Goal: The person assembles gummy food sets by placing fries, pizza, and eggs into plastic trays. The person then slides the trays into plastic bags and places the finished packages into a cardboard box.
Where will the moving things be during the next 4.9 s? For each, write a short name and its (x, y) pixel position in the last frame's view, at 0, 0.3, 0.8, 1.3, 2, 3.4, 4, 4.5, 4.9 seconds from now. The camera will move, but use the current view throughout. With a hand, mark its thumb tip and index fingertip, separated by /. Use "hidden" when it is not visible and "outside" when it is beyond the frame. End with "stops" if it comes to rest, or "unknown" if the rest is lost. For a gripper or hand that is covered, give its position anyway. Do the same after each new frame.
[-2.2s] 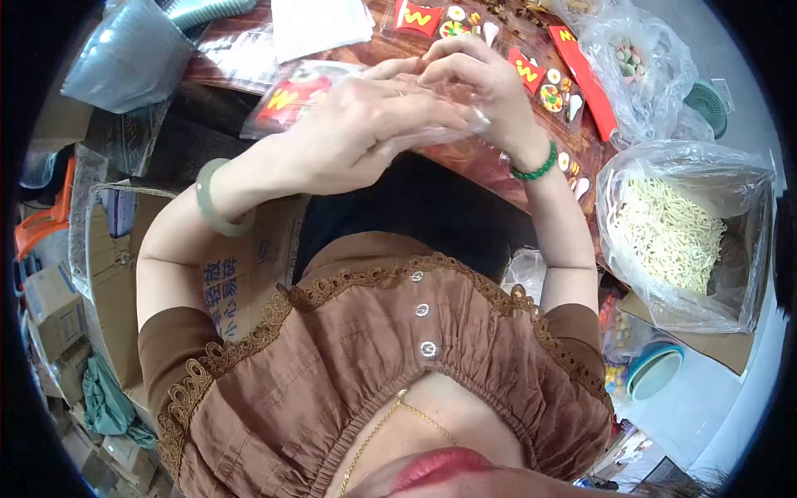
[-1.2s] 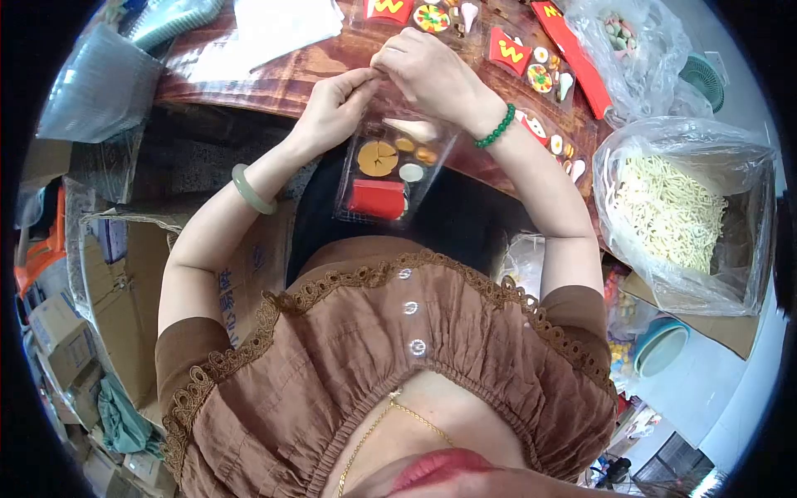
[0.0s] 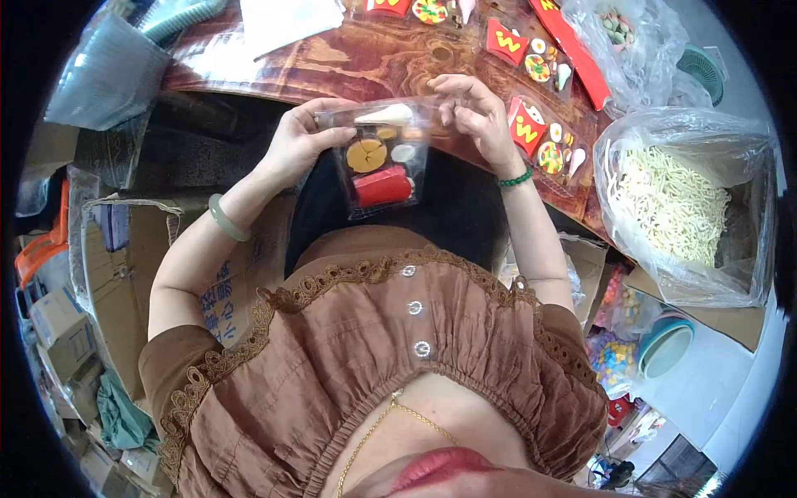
clear tray of gummy fries, pizza and egg: (384, 158) (377, 132) (403, 189) (391, 174) stops
clear tray of gummy fries, pizza and egg: (421, 7) (421, 7) (421, 7) (421, 7) (421, 7) outside (397, 9) (396, 10) (392, 35)
clear plastic bag: (384, 153) (377, 129) (403, 189) (391, 174) stops
clear plastic tray lid: hidden hidden hidden (166, 4) (173, 6) outside (393, 4) (391, 4) (383, 26)
left hand: (351, 132)/(355, 106) (335, 160)/(341, 127) (376, 217)/(405, 178) (236, 45)/(221, 17) (204, 30)/(188, 8) outside (287, 26)/(283, 24) (296, 12)/(285, 7) (295, 22)/(286, 20)
right hand: (445, 118)/(437, 100) (452, 91)/(429, 131) (427, 180)/(421, 153) (185, 8)/outside (190, 10)/(199, 0) (416, 22)/outside (392, 39)/outside (389, 39)/outside (395, 60)/(364, 3)

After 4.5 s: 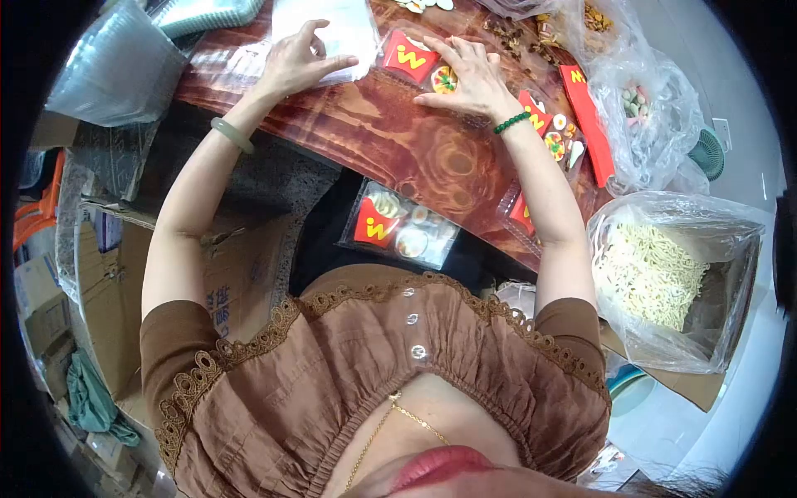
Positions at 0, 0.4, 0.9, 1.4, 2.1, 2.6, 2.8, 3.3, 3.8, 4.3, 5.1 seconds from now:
clear tray of gummy fries, pizza and egg: (436, 66) (433, 107) (409, 100) (405, 90) (393, 82) (384, 93) (373, 88) (429, 106) (429, 113) (430, 126) (409, 107)
clear plastic bag: (324, 37) (316, 50) (303, 53) (294, 58) (285, 72) (260, 91) (252, 88) (292, 57) (333, 54) (312, 66) (308, 62)
clear plastic tray lid: (436, 65) (433, 106) (410, 99) (406, 89) (394, 81) (384, 93) (373, 87) (430, 106) (432, 114) (433, 128) (410, 107)
left hand: (334, 48)/(323, 37) (330, 57)/(321, 51) (331, 61)/(326, 51) (342, 63)/(348, 50) (348, 94)/(345, 86) (360, 95)/(352, 69) (351, 69)/(312, 39) (354, 89)/(352, 63) (352, 38)/(355, 31) (342, 66)/(338, 55) (338, 51)/(334, 42)
right hand: (424, 99)/(429, 39) (433, 138)/(415, 69) (410, 128)/(391, 68) (406, 117)/(393, 59) (375, 107)/(401, 52) (386, 144)/(406, 61) (356, 132)/(381, 49) (405, 144)/(444, 73) (406, 142)/(440, 73) (417, 159)/(429, 88) (402, 135)/(391, 74)

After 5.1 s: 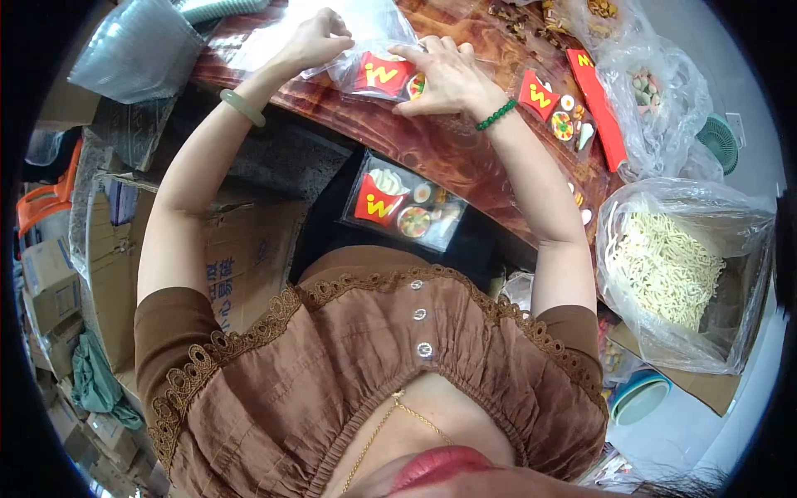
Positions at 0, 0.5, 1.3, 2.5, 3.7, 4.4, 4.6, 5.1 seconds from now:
clear tray of gummy fries, pizza and egg: (411, 80) (405, 76) (401, 69) (393, 63) (402, 183) (394, 188) (390, 188) (413, 148)
clear plastic bag: (318, 44) (319, 40) (322, 44) (379, 53) (402, 170) (394, 185) (390, 185) (413, 148)
clear plastic tray lid: (411, 78) (405, 74) (399, 68) (390, 63) (398, 188) (392, 197) (385, 199) (388, 175)
left hand: (346, 33)/(343, 25) (353, 43)/(358, 29) (336, 70)/(336, 63) (411, 87)/(431, 78) (383, 102)/(389, 94) (347, 148)/(346, 150) (338, 143)/(351, 113) (335, 212)/(341, 178)
right hand: (404, 107)/(394, 50) (402, 102)/(389, 45) (383, 94)/(403, 40) (434, 102)/(441, 62) (398, 83)/(393, 76) (439, 150)/(442, 150) (440, 158)/(440, 159) (471, 128)/(442, 172)

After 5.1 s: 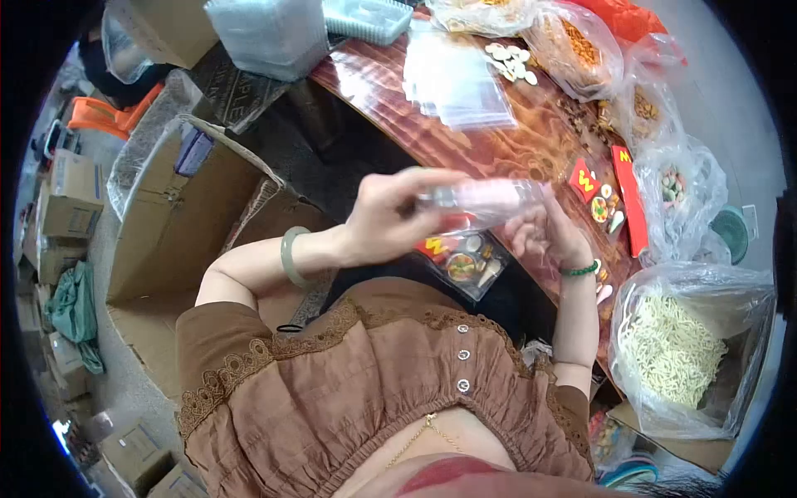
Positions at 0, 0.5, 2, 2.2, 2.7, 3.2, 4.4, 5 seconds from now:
clear tray of gummy fries, pizza and egg: (481, 203) (469, 263) (459, 262) stops
clear tray of gummy fries, pizza and egg: (599, 278) (599, 278) (599, 278) (599, 278) (599, 278) (593, 274) (536, 207) (526, 195)
clear plastic bag: (481, 203) (469, 263) (459, 262) stops
clear plastic tray lid: hidden hidden (354, 3) (438, 2) (555, 93) (583, 241) (542, 202) (533, 191)
left hand: (447, 211)/(464, 185) (458, 262)/(487, 235) (371, 47)/(368, 23) (394, 19)/outside (407, 33)/outside (585, 206)/(586, 206) (479, 108)/(476, 104) (493, 118)/(489, 110)
right hand: (541, 188)/(510, 220) (476, 263)/(482, 244) (387, 5)/(389, 2) outside (554, 62)/(552, 65) (602, 274)/(630, 221) (523, 226)/(557, 182) (510, 212)/(543, 166)

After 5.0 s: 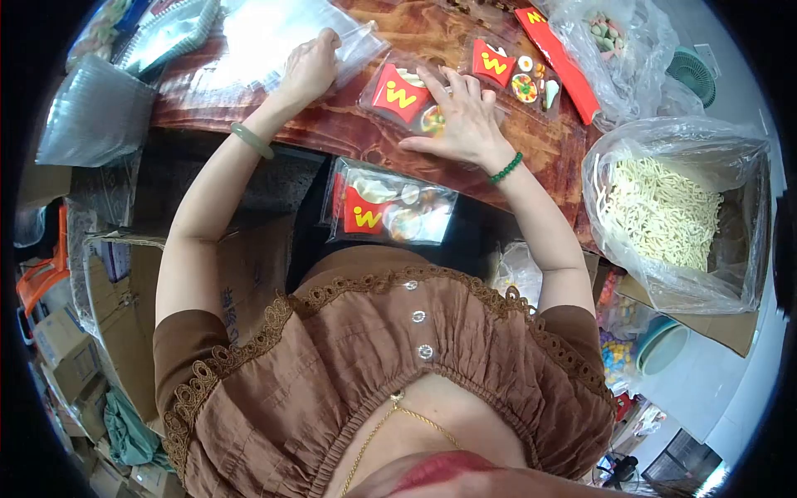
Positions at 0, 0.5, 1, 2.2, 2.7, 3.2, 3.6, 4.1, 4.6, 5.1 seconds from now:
clear tray of gummy fries, pizza and egg: (426, 107) (417, 114) (399, 97) (380, 87) (424, 152) (380, 180) (383, 187) (386, 187) (388, 173) (385, 180)
clear plastic bag: (318, 45) (319, 51) (318, 58) (328, 66) (429, 144) (381, 162) (383, 171) (386, 171) (387, 159) (385, 177)
clear plastic tray lid: (426, 106) (417, 113) (399, 95) (377, 88) (377, 135) (377, 184) (380, 190) (383, 190) (385, 176) (382, 186)
left hand: (344, 46)/(336, 41) (335, 58)/(333, 55) (331, 64)/(325, 55) (360, 88)/(371, 58) (434, 137)/(454, 113) (335, 94)/(347, 96) (343, 107)/(354, 108) (347, 99)/(361, 100) (331, 112)/(338, 107) (310, 146)/(312, 145)
right hand: (409, 142)/(425, 72) (409, 150)/(403, 75) (396, 127)/(386, 65) (429, 147)/(414, 87) (451, 114)/(448, 87) (408, 76)/(419, 88) (351, 101)/(344, 90) (363, 90)/(360, 81) (555, 39)/(543, 37) (424, 131)/(425, 136)

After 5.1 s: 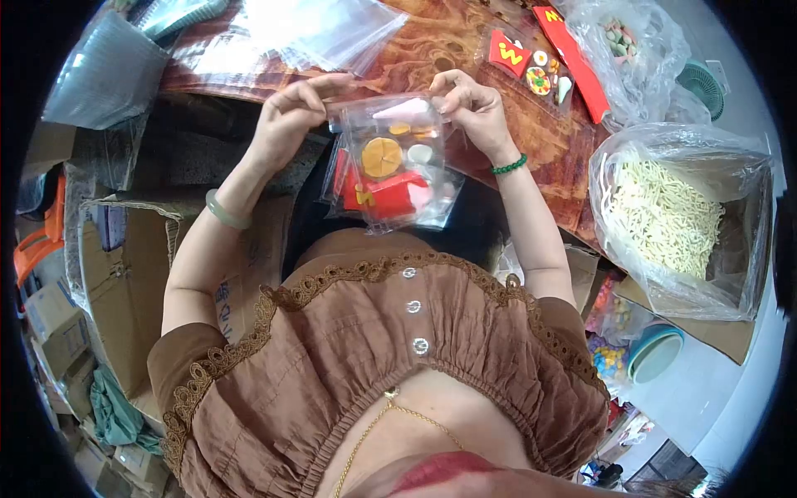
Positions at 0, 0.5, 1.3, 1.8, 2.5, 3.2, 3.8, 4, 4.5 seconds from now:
clear tray of gummy fries, pizza and egg: (395, 157) (392, 126) (399, 190) stops
clear tray of gummy fries, pizza and egg: (530, 66) (530, 66) (530, 66) (530, 66) (530, 66) (476, 64) (467, 62) (466, 63) (418, 69)
clear plastic bag: (395, 154) (392, 123) (399, 190) stops
clear plastic bag: hidden hidden hidden hidden (338, 5) (338, 5) (341, 14) (341, 28) (330, 30)
clear plastic tray lid: (395, 157) (400, 131) hidden hidden hidden hidden hidden hidden hidden
clear plastic tray lid: hidden hidden (160, 10) outside (534, 47) (479, 55) (471, 56) (470, 57) (420, 62)
left hand: (326, 110)/(327, 109) (357, 153)/(365, 103) (303, 80)/(302, 45) (205, 27)/(155, 24) (500, 27)/(500, 26) (355, 42)/(357, 33) (359, 30)/(351, 25) (349, 34)/(346, 30) (344, 35)/(344, 30)
right hand: (440, 108)/(441, 112) (481, 91)/(470, 104) (308, 32)/outside outside (528, 95)/(539, 25) (462, 91)/(481, 34) (449, 93)/(473, 34) (449, 93)/(466, 33) (418, 93)/(399, 38)

